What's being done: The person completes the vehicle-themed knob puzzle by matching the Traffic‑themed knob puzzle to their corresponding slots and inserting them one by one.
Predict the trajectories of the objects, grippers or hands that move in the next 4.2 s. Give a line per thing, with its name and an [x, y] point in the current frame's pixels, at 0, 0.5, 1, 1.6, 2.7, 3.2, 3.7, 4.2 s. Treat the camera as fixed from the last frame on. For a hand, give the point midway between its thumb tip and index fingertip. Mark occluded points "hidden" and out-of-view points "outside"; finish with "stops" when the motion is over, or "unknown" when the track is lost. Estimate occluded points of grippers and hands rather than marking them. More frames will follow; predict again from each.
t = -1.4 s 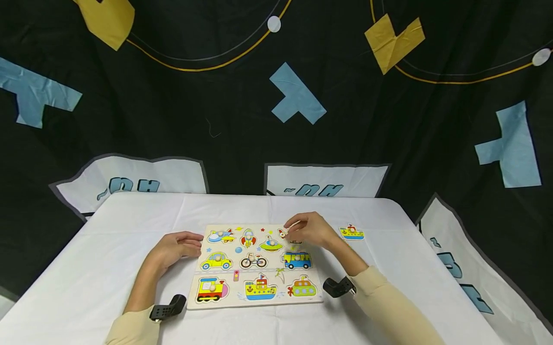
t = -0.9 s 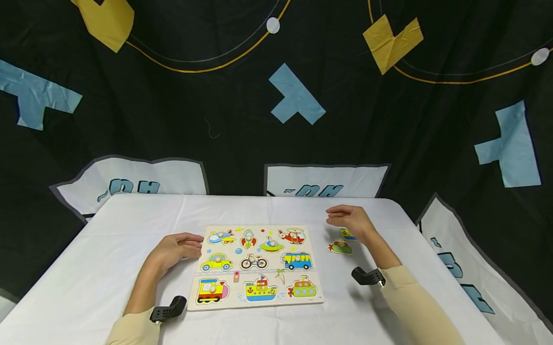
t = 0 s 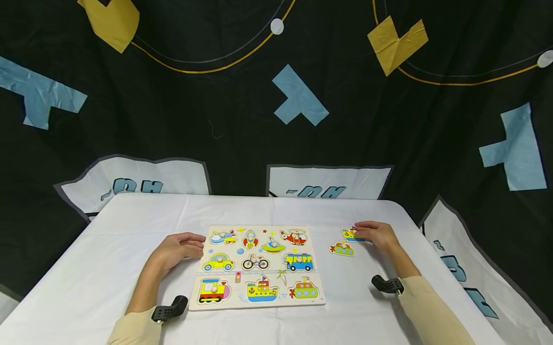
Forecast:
yellow and blue ship puzzle piece: [354, 234] [354, 235] [354, 235] [345, 231] [297, 253] [275, 269] [261, 285] [262, 290]
right hand: [348, 227] [345, 228] [346, 229] [337, 225] [289, 245] [267, 263] [253, 279] [253, 285]

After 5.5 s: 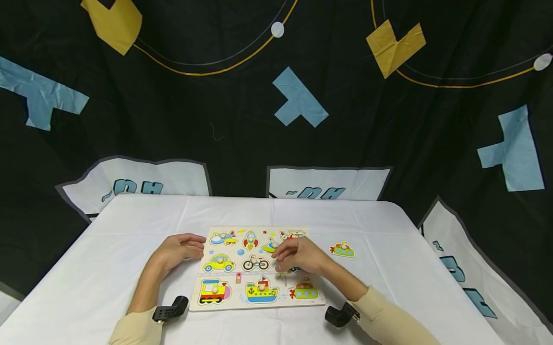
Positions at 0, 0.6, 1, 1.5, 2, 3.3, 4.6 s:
green and yellow submarine puzzle piece: [342, 250] [342, 250] [342, 250] [342, 250] [342, 249] [327, 260] [304, 290]
right hand: [269, 262] [314, 239] [330, 238] [334, 242] [334, 245] [320, 254] [296, 286]

